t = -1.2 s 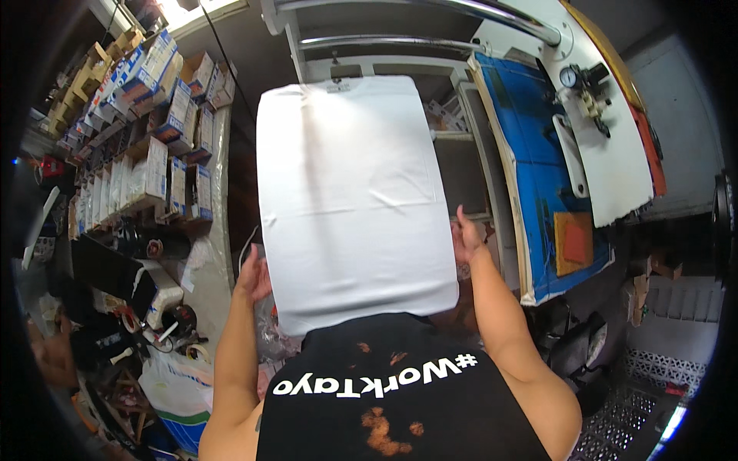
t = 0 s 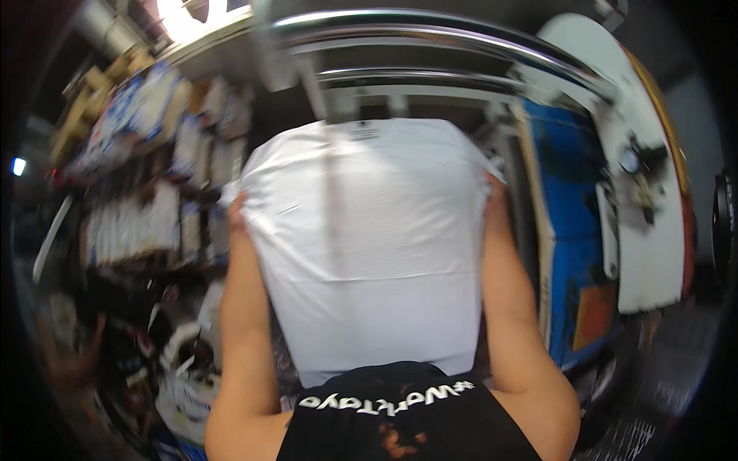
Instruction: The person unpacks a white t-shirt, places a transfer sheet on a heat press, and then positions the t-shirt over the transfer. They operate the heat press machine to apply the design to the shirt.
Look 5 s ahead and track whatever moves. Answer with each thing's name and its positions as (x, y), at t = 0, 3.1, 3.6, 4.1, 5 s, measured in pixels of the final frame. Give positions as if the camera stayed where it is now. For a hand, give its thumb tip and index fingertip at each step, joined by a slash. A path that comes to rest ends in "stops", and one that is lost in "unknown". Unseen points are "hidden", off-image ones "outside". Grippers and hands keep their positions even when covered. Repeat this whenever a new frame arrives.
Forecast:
white t-shirt: (369, 236) (382, 294) stops
transfer sheet with blue and green court design: hidden (201, 457) outside outside (378, 228)
left hand: (242, 191)/(251, 185) (200, 436)/(201, 432) outside outside (355, 295)/(358, 270)

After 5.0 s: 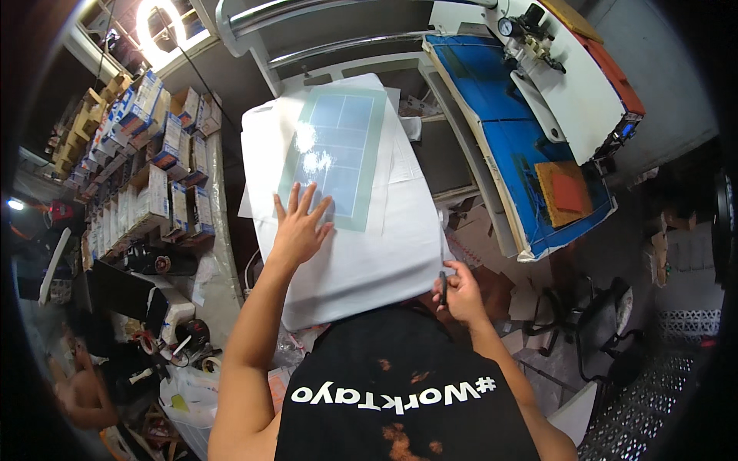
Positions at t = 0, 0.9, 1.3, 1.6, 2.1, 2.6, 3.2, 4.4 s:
transfer sheet with blue and green court design: (329, 156) (339, 172) (339, 173) (340, 179) (338, 185) (334, 193) (332, 205) (313, 209)
black-handled scissors: (443, 280) (400, 274) (400, 274) (400, 257) (400, 241) (401, 229) (399, 199) (416, 213)
left hand: (322, 221)/(319, 195) (383, 240)/(385, 227) (384, 238)/(388, 231) (385, 243)/(391, 236) (385, 247)/(391, 240) (383, 260)/(389, 255) (379, 275)/(385, 270) (323, 244)/(302, 222)
right hand: (435, 284)/(441, 265) (392, 284)/(397, 272) (392, 283)/(397, 274) (393, 263)/(395, 259) (396, 248)/(393, 243) (398, 236)/(395, 229) (396, 204)/(394, 200) (409, 221)/(413, 217)

